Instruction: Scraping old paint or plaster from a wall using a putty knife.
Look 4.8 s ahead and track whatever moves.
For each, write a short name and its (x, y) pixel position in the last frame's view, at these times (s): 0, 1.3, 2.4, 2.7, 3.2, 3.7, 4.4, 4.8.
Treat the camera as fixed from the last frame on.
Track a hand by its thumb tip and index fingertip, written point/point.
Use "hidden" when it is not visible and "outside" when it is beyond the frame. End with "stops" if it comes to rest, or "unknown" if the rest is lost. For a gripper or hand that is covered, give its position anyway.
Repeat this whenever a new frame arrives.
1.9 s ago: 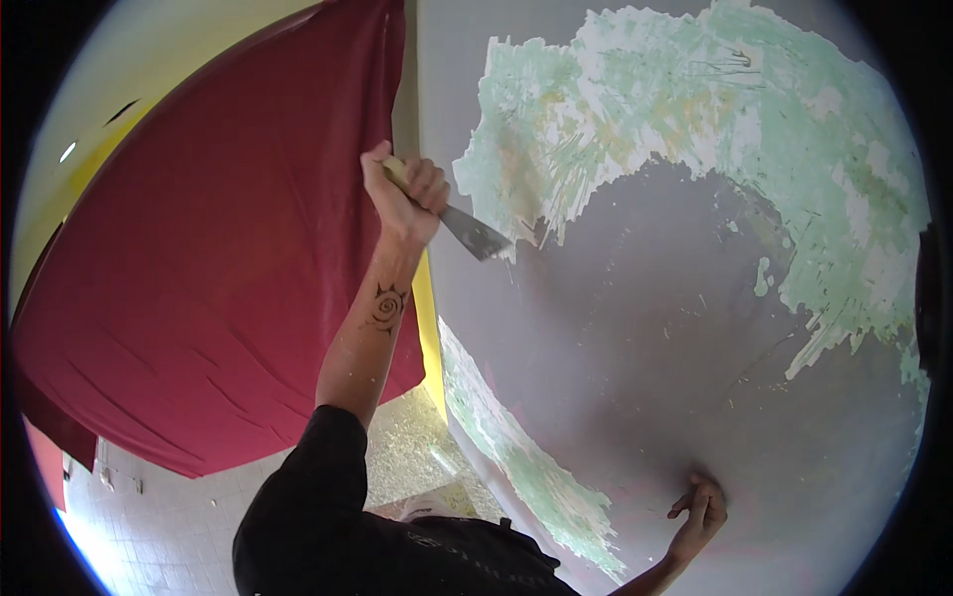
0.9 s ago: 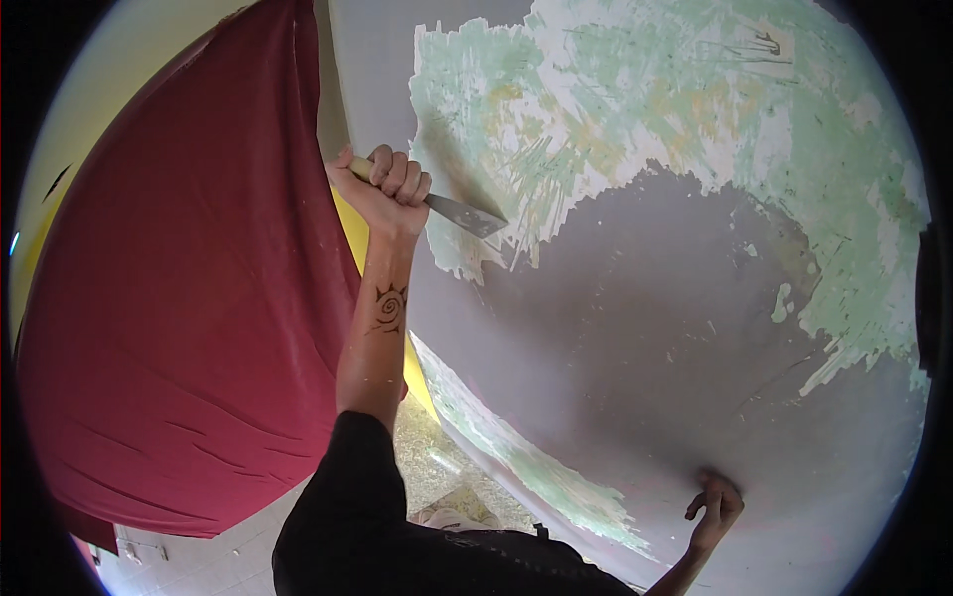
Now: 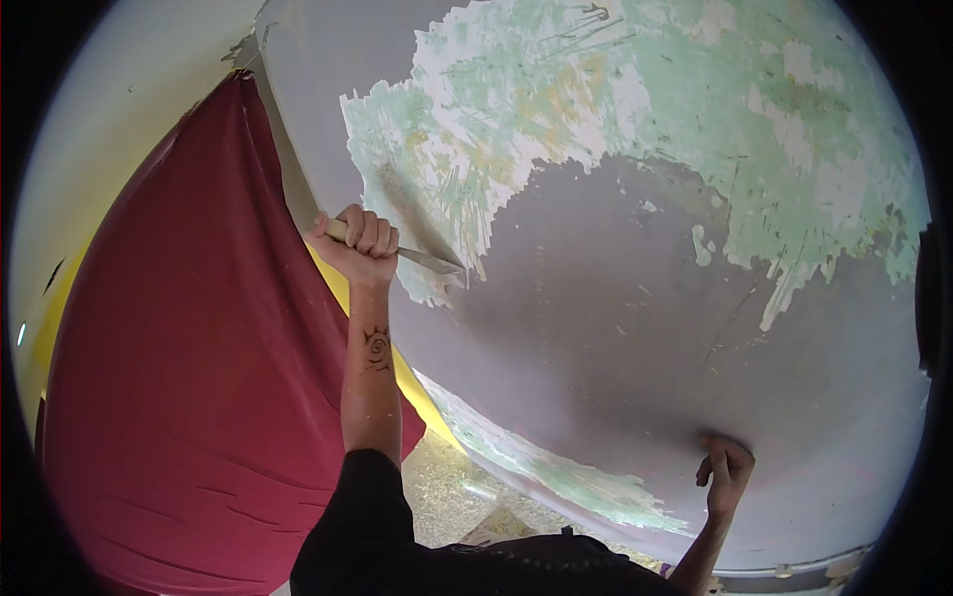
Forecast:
wooden-handled putty knife: (398, 250) (408, 264) (489, 486) (483, 515) (409, 533) (381, 501) (407, 493) (419, 489)
left hand: (306, 214)/(339, 244) (333, 229)/(360, 261) (492, 561)/(490, 553) (424, 524)/(428, 516) (403, 533)/(417, 514) (359, 475)/(372, 480) (430, 468)/(441, 468) (424, 478)/(439, 470)
right hand: (716, 443)/(704, 447) (712, 444)/(701, 445) (498, 481)/(482, 488) (477, 522)/(477, 516) (415, 565)/(406, 534) (417, 534)/(401, 495) (283, 442)/(290, 428) (437, 474)/(424, 458)

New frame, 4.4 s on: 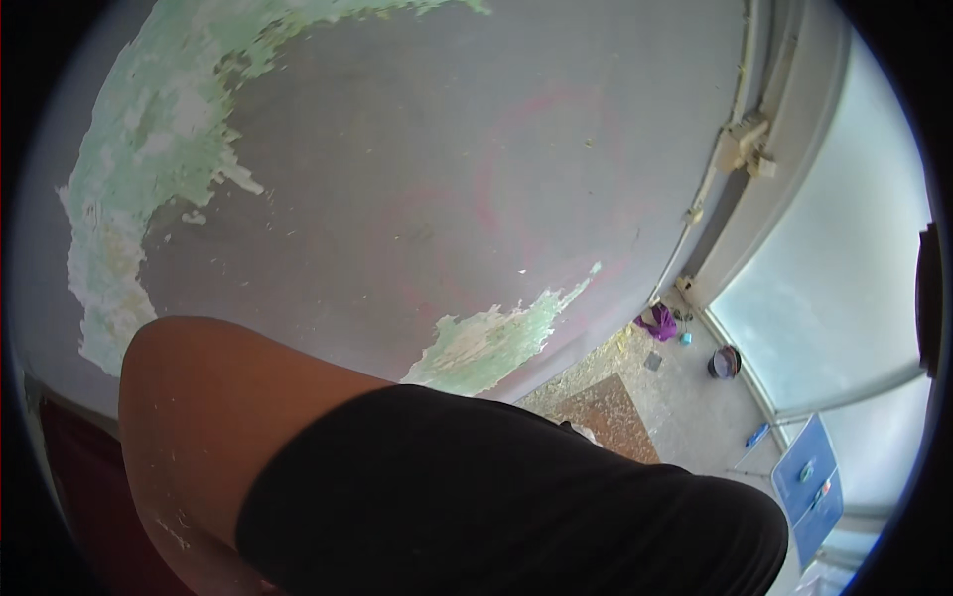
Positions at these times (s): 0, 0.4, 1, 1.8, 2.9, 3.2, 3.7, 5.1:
wooden-handled putty knife: (348, 505) (355, 494) (234, 424) (190, 412) (165, 408) (178, 395) (173, 388) (148, 424)
left hand: (359, 479)/(364, 471) (343, 485)/(348, 471) (233, 428)/(237, 418) (184, 410)/(186, 403) (167, 400)/(175, 400) (174, 392)/(188, 393) (168, 388)/(182, 384) (143, 426)/(142, 429)
right hand: (252, 554)/(249, 545) (261, 456)/(253, 458) (135, 218)/(107, 220) (112, 172)/(81, 188) (104, 181)/(90, 168) stops

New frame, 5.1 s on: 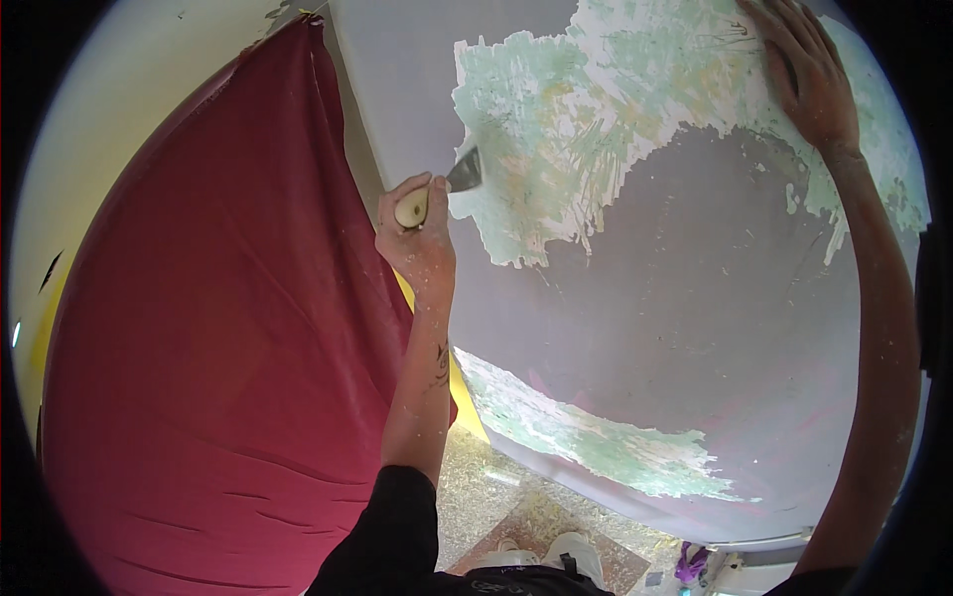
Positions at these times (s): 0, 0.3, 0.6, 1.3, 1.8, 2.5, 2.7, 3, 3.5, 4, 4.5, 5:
wooden-handled putty knife: (439, 189) (421, 160) (505, 134) (504, 129) (493, 138) (501, 153) (510, 157) (488, 154) (482, 152) (465, 162) (459, 150) (454, 150)
left hand: (433, 183)/(422, 181) (422, 125)/(434, 150) (528, 123)/(524, 131) (560, 135)/(550, 139) (548, 158)/(543, 159) (524, 187)/(517, 194) (544, 194)/(531, 200) (515, 178)/(507, 187) (515, 152)/(505, 164) (489, 164)/(478, 176) (508, 150)/(503, 166) (495, 135)/(491, 149)
right hand: (773, 39)/(760, 7) (776, 45)/(762, 11) (776, 42)/(750, 2) (786, 43)/(751, 1) (778, 38)/outside (777, 49)/(754, 3) (779, 46)/(755, 1) unknown

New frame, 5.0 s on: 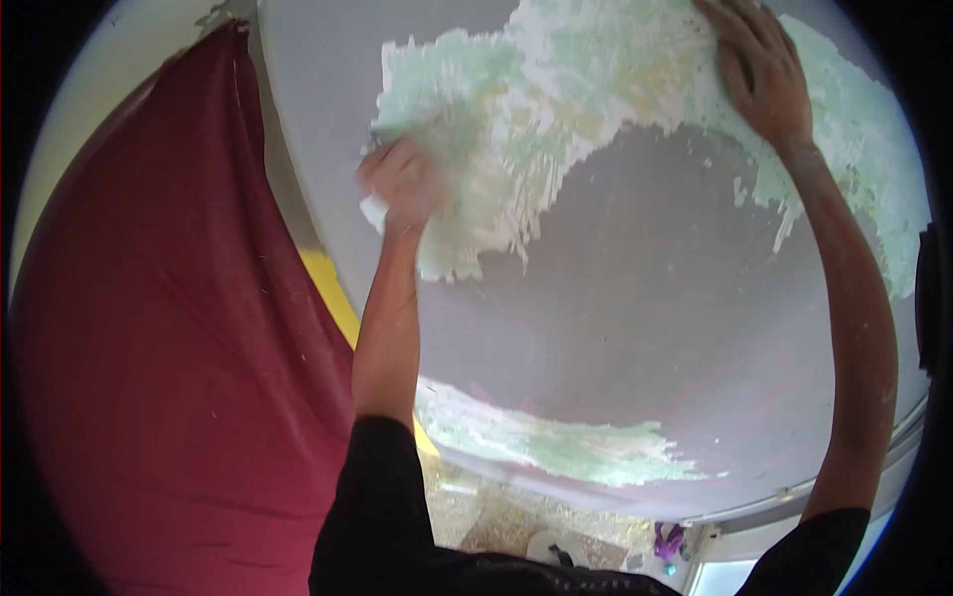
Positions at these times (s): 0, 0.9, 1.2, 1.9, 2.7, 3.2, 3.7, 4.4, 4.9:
wooden-handled putty knife: (387, 155) (398, 204) (395, 185) (400, 197) (380, 193) (373, 223) (399, 226) (375, 209) (363, 172)
left hand: (432, 137)/(427, 152) (431, 213)/(422, 225) (421, 191)/(412, 209) (425, 201)/(419, 214) (393, 202)/(393, 218) (393, 206)/(393, 220) (403, 202)/(398, 211) (405, 212)/(395, 226) (400, 168)/(387, 175)

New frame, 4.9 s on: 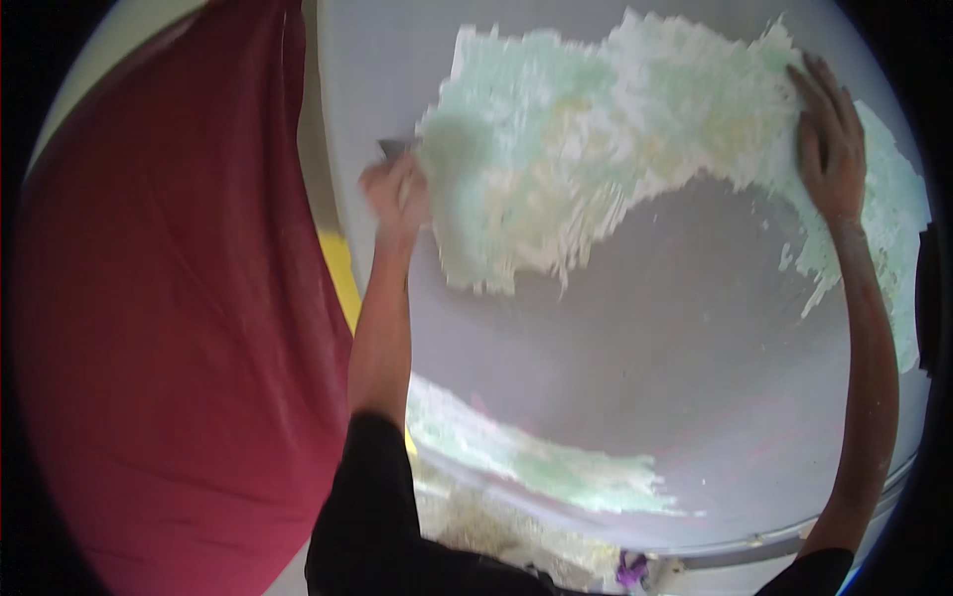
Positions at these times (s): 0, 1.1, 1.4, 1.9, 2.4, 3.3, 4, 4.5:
wooden-handled putty knife: (398, 164) (423, 163) (433, 169) (434, 159) (396, 175) (414, 164) (372, 182) (407, 173)
left hand: (438, 166)/(424, 172) (459, 189)/(445, 190) (479, 186)/(466, 196) (475, 172)/(458, 180) (439, 169)/(429, 178) (450, 164)/(438, 177) (405, 185)/(407, 189) (421, 172)/(420, 174)

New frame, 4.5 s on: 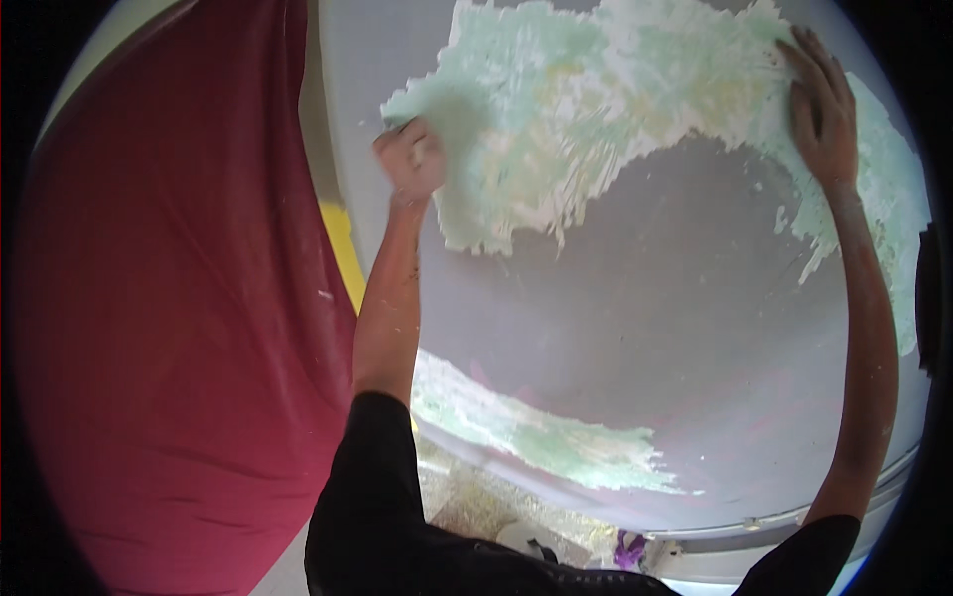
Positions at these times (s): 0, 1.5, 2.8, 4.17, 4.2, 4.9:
wooden-handled putty knife: (408, 142) (548, 472) (547, 480) (449, 144) (450, 141) (354, 89)
left hand: (421, 141)/(420, 143) (578, 501)/(575, 497) (558, 502)/(554, 491) (455, 165)/(434, 123) (456, 170)/(436, 128) (373, 108)/(346, 70)

